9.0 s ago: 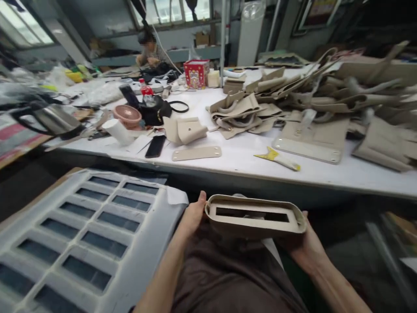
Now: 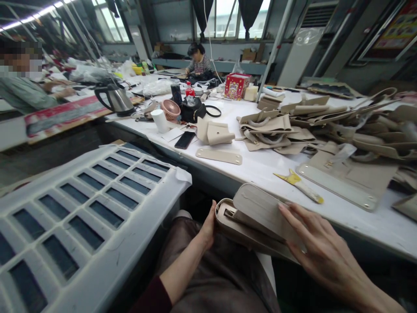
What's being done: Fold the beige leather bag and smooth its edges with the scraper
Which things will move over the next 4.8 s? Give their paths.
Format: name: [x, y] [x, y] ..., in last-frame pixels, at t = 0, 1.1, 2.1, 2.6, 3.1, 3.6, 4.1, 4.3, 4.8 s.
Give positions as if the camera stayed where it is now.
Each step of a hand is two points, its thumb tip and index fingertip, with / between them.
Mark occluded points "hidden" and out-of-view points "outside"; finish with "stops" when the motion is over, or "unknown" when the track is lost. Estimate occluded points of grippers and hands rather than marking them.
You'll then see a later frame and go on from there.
beige leather bag body: [257, 238] [252, 241] [264, 242] [270, 233] [273, 231] [274, 228] [271, 231] [275, 230] [259, 230]
beige bag insert with oval cream base: [270, 215] [261, 225] [268, 231] [271, 233] [273, 234] [274, 231] [270, 233] [276, 230] [264, 227]
left hand: [214, 202]/[229, 206] [214, 203]/[229, 206] [216, 203]/[226, 208] [220, 203]/[228, 210] [224, 205]/[229, 208] [226, 205]/[229, 206] [228, 205]/[232, 203] [229, 206]/[229, 200] [260, 226]/[275, 229]
right hand: [293, 234]/[281, 207] [247, 219]/[240, 218] [233, 221]/[225, 213] [234, 220]/[227, 212] [236, 221]/[227, 211] [231, 220]/[227, 209] [232, 222]/[227, 215] [240, 220]/[231, 208] [303, 232]/[286, 236]

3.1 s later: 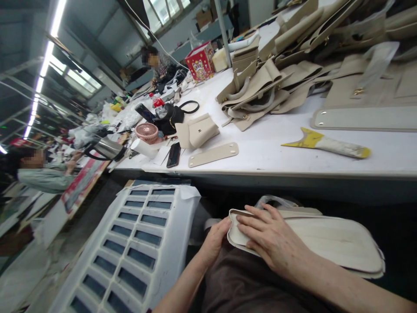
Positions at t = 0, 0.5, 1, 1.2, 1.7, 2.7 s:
beige leather bag body: [305, 237] [306, 233] [302, 238] [305, 237] [290, 238] [288, 243]
beige bag insert with oval cream base: [306, 241] [306, 238] [302, 241] [307, 239] [291, 233] [289, 236]
left hand: [231, 220]/[241, 217] [233, 219]/[241, 214] [233, 221]/[241, 212] [236, 221]/[237, 208] [282, 241]/[305, 240] [370, 231]/[380, 233]
right hand: [251, 237]/[237, 229] [244, 238]/[235, 227] [247, 241]/[238, 234] [253, 240]/[234, 230] [355, 216]/[331, 225] [397, 246]/[349, 235]

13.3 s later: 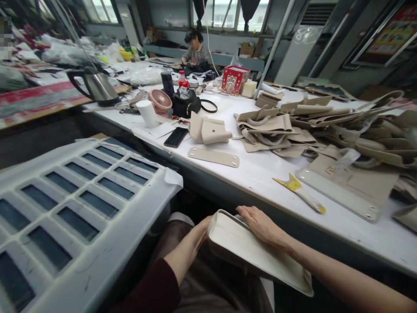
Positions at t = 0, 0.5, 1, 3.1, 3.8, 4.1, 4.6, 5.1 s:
beige leather bag body: [255, 259] [256, 258] [260, 255] [262, 248] stops
right hand: [238, 208]/[235, 219] [225, 209]/[216, 214] [233, 216]/[223, 211] unknown

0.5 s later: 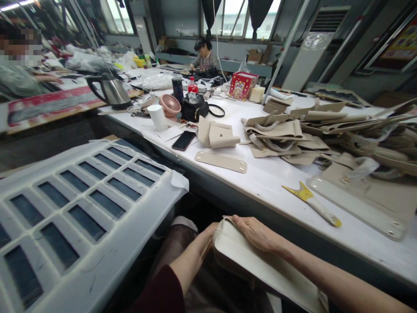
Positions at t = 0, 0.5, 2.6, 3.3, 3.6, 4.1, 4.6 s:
beige leather bag body: [266, 271] [270, 268] [273, 261] stops
right hand: [234, 216]/[223, 220] [241, 224]/[231, 217] unknown

